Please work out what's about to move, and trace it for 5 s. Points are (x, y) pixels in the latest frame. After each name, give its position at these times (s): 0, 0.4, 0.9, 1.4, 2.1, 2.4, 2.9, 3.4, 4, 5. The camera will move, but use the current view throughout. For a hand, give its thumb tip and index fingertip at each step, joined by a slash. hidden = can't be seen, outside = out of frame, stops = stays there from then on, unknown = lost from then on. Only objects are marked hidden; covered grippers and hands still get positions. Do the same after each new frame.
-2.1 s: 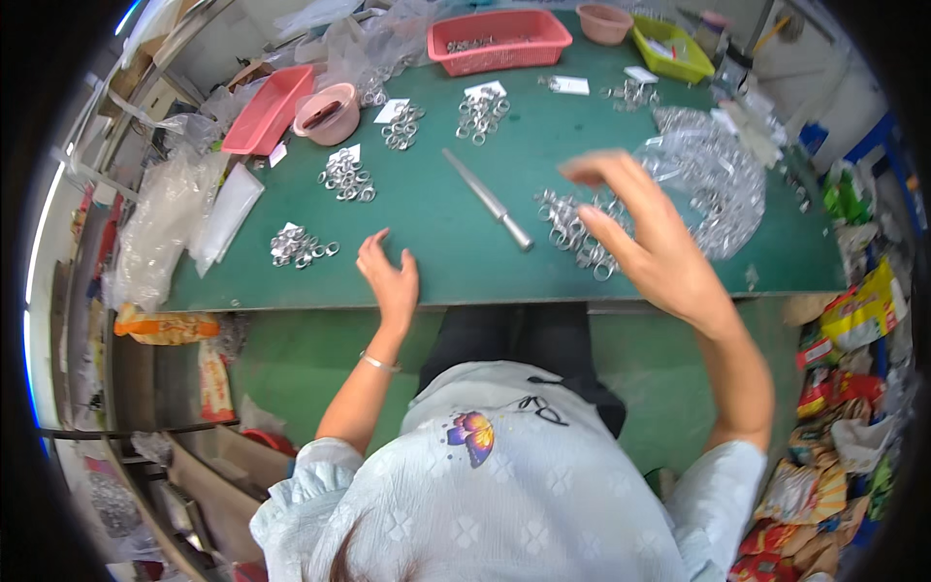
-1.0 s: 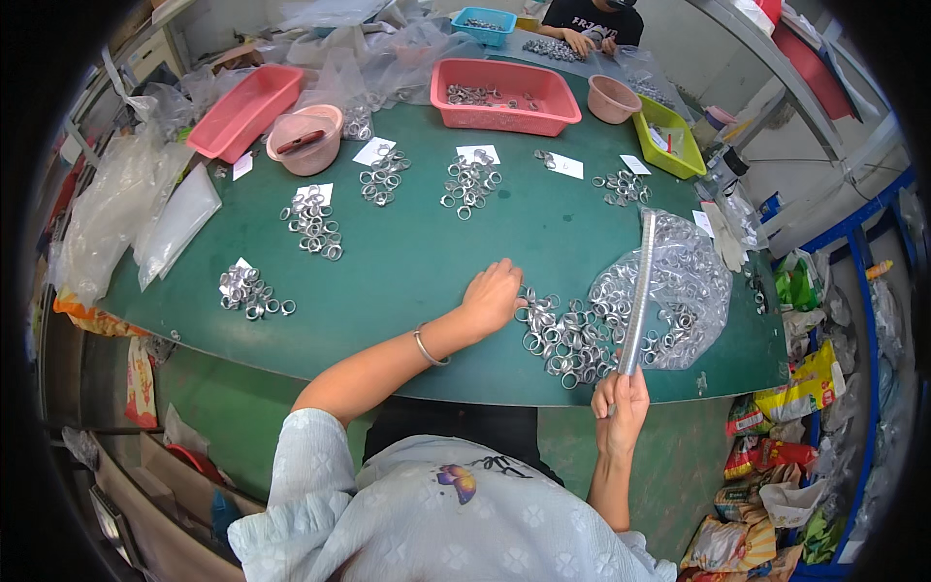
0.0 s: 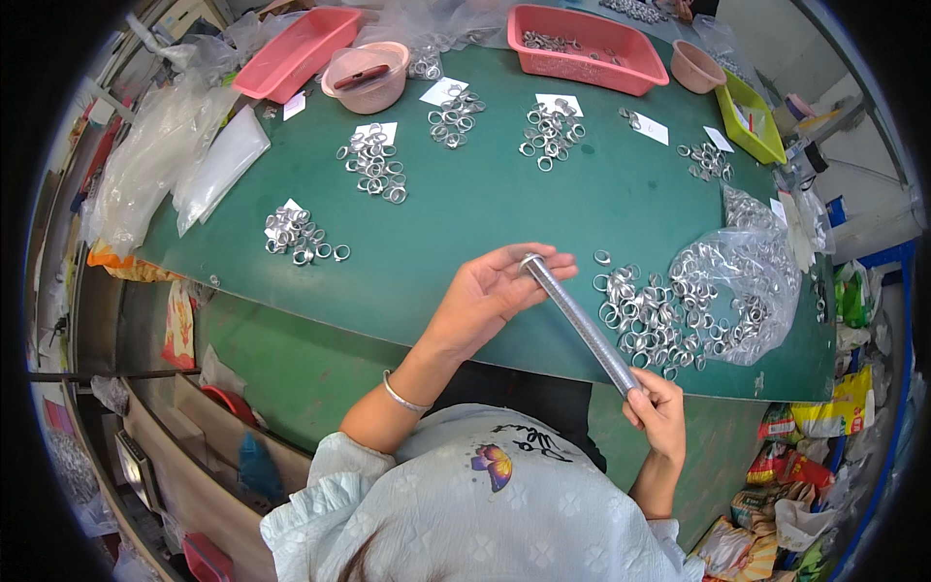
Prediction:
metal ring sizing mandrel: (585, 327) (589, 336) (573, 335) (554, 337) (549, 339) (543, 339) (541, 337) (539, 336) (534, 323) (608, 310)
silver ring: (531, 262) (559, 297) (554, 306) (592, 364) (587, 367) (582, 366) (580, 369) (578, 364) (573, 349) (536, 263)
left hand: (534, 282)/(552, 249) (545, 297)/(563, 273) (537, 322)/(561, 293) (569, 386)/(592, 345) (575, 390)/(587, 354) (569, 388)/(583, 352) (570, 393)/(577, 356) (568, 392)/(580, 344) (565, 356)/(564, 329) (511, 251)/(545, 255)
right hand: (629, 391)/(620, 370) (621, 400)/(634, 367) (619, 403)/(638, 372) (616, 404)/(631, 375) (608, 412)/(623, 377) (599, 410)/(617, 375) unknown

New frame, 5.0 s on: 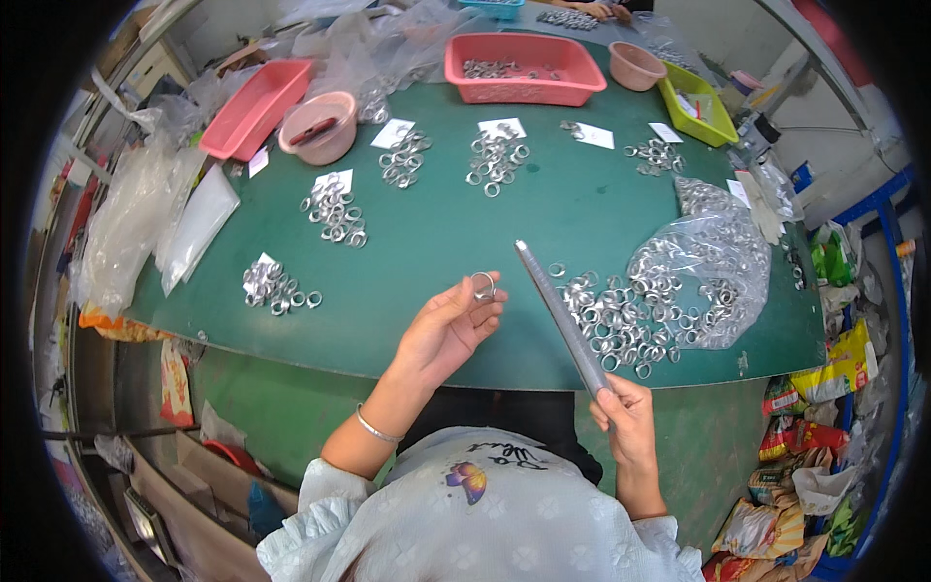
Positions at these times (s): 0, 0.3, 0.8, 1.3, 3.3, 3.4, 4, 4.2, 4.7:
metal ring sizing mandrel: (563, 320) (615, 313) (672, 311) (694, 318) (700, 305) (698, 305) (701, 320) (686, 318) (621, 327)
silver ring: (483, 287) (540, 256) (630, 165) stops
silver ring: (556, 269) (556, 269) (556, 269) (556, 269) (556, 269) (556, 269) (556, 269) (554, 281) (536, 266)
left hand: (462, 279)/(497, 277) (544, 266)/(544, 253) (627, 180)/(623, 159) (599, 247)/(604, 227) (665, 203)/(667, 183) (657, 194)/(662, 180) (610, 245)/(621, 230) (550, 298)/(563, 275) (525, 266)/(534, 257)
right hand: (597, 390)/(586, 372) (633, 381)/(629, 362) (670, 375)/(675, 364) (685, 375)/(681, 362) (683, 359)/(676, 352) (681, 358)/(674, 350) (678, 380)/(671, 368) (668, 382)/(663, 369) (627, 400)/(631, 382)

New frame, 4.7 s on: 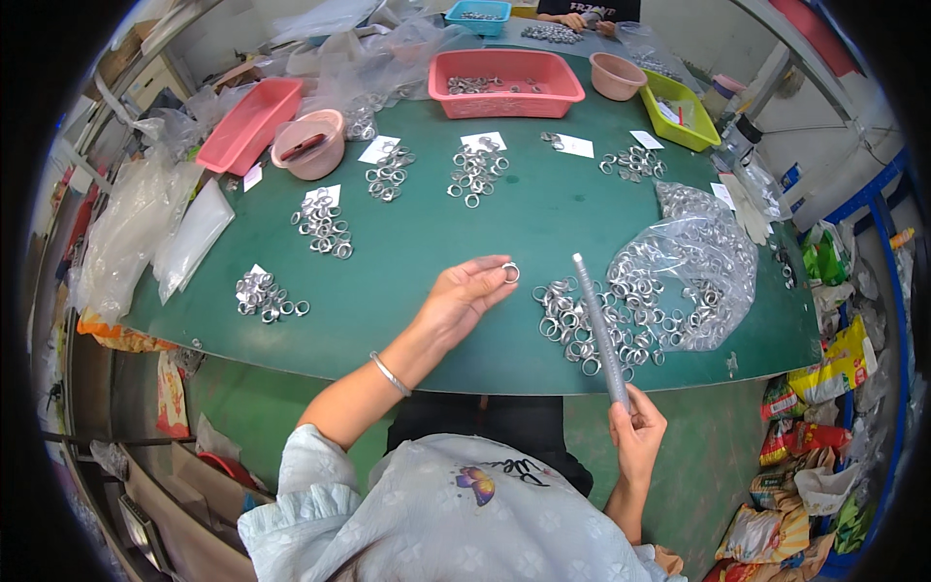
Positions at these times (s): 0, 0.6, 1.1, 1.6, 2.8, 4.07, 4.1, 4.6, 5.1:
metal ring sizing mandrel: (602, 332) (555, 357) (566, 372) (545, 384) (519, 388) (523, 373) (524, 372) (572, 357) (622, 338)
silver ring: (511, 272) (494, 288) (501, 307) (523, 365) (521, 377) (519, 367) (519, 365) (457, 278) (456, 183)
left hand: (502, 274)/(511, 265) (491, 284)/(498, 271) (504, 308)/(519, 285) (522, 385)/(534, 349) (521, 408)/(533, 367) (527, 388)/(536, 353) (527, 387)/(535, 352) (468, 289)/(468, 272) (471, 206)/(464, 182)
right hand: (611, 405)/(616, 386) (585, 423)/(593, 402) (591, 425)/(601, 404) (582, 435)/(598, 407) (570, 445)/(590, 414) (569, 431)/(588, 402) (569, 429)/(588, 402) (598, 410)/(612, 384) (630, 397)/(642, 379)

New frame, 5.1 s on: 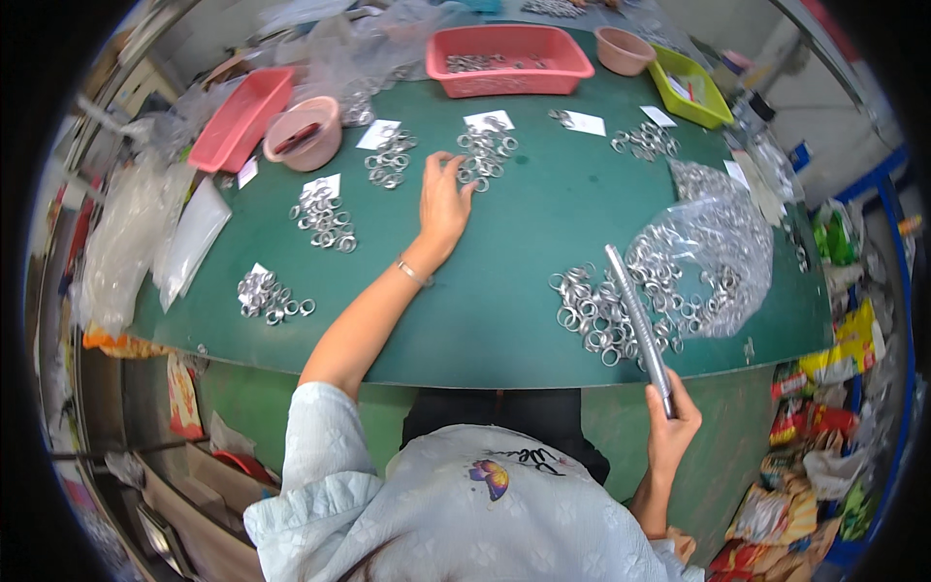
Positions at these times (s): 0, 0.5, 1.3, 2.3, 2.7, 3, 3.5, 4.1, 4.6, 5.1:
metal ring sizing mandrel: (642, 327) (652, 322) (643, 314) (608, 342) (594, 355) (578, 358) (558, 363) (559, 353) (581, 346) (586, 332)
silver ring: hidden (574, 270) (573, 253) (566, 279) (579, 338) (588, 365) (581, 377) (582, 368) (575, 362) (400, 302)
left hand: (481, 190)/(472, 165) (565, 283)/(571, 264) (577, 266)/(579, 253) (561, 296)/(570, 257) (568, 351)/(578, 319) (575, 373)/(592, 340) (577, 396)/(592, 362) (579, 393)/(591, 357) (569, 363)/(578, 334) (377, 305)/(417, 290)
right hand: (650, 388)/(662, 369) (650, 387)/(660, 370) (644, 378)/(656, 360) (627, 402)/(644, 377) (625, 417)/(646, 389) (615, 422)/(639, 392) (605, 426)/(629, 398) (604, 420)/(628, 392) (611, 411)/(627, 383) (610, 403)/(620, 376)

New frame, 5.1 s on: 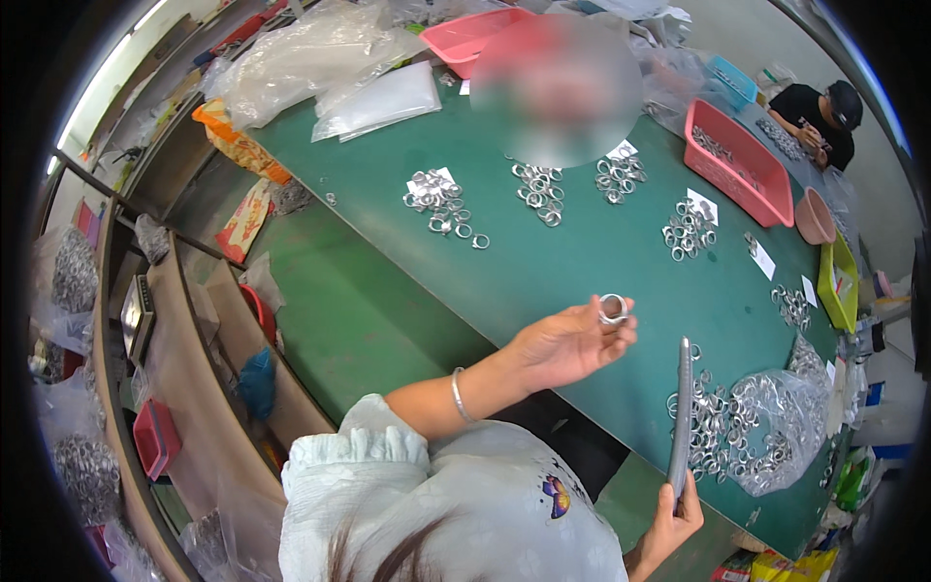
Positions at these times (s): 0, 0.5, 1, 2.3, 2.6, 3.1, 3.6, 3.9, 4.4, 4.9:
metal ring sizing mandrel: (684, 422) (666, 405) (639, 373) (650, 380) (685, 405) (689, 418) (694, 424) (731, 451) (728, 450) (678, 433)
silver ring: (612, 308) (566, 305) (517, 265) hidden hidden hidden hidden hidden hidden hidden
pile of silver rings: (540, 191) (540, 191) (540, 191) (544, 166) stops
pile of silver rings: (620, 176) (620, 176) (620, 176) (620, 176) (620, 176) (626, 170) (633, 160) (638, 173) stops
left hand: (596, 298)/(628, 309) (558, 304)/(574, 297) (520, 280)/(524, 254) (579, 214)/(571, 173) (610, 255)/(617, 218) (633, 197)/(617, 159) (645, 183)/(628, 150) (694, 353)/(711, 344) (677, 353)/(693, 344) (690, 356)/(697, 356)
right hand: (664, 487)/(681, 471) (654, 473)/(667, 458) (641, 430)/(651, 420) (642, 439)/(655, 426) (666, 463)/(680, 451) (667, 473)/(679, 463) (673, 476)/(686, 468) (699, 497)/(710, 491) (696, 495)/(709, 488) (667, 489)/(692, 476)

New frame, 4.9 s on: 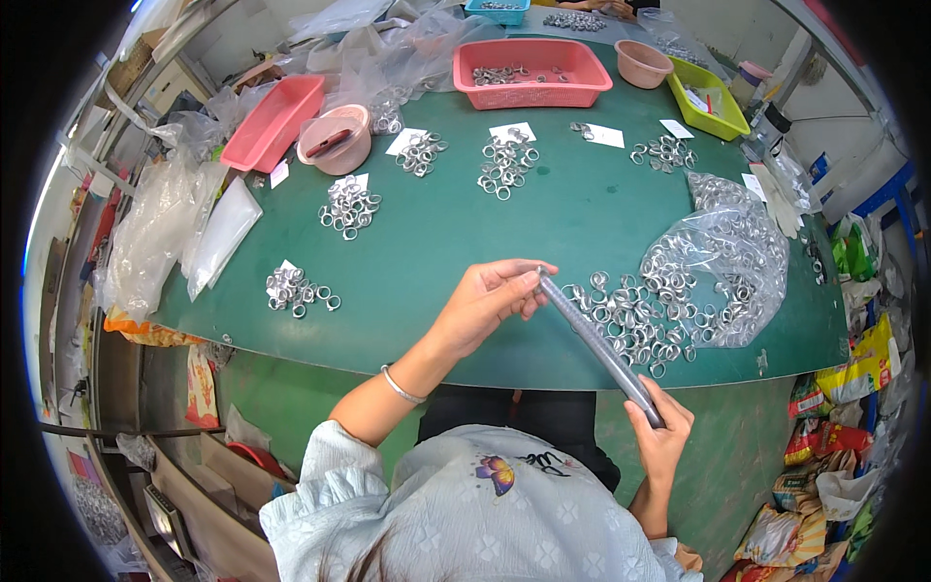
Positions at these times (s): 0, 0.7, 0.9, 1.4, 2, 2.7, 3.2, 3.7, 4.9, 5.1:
metal ring sizing mandrel: (601, 346) (561, 362) (548, 361) (538, 367) (525, 372) (514, 369) (515, 367) (516, 365) (539, 343) (559, 341)
silver ring: (540, 274) (578, 371) (574, 379) (567, 385) (561, 390) (548, 387) (546, 381) (545, 380) (463, 283) (473, 277)
left hand: (535, 281)/(553, 273) (570, 387)/(583, 354) (570, 398)/(583, 364) (563, 408)/(578, 372) (556, 416)/(573, 376) (545, 415)/(560, 371) (544, 407)/(558, 367) (544, 405)/(558, 366) (468, 299)/(484, 287) (450, 273)/(480, 269)
right hand: (627, 403)/(644, 376) (601, 417)/(622, 387) (600, 421)/(620, 391) (596, 427)/(615, 397) (589, 428)/(608, 396) (580, 428)/(598, 393) unknown

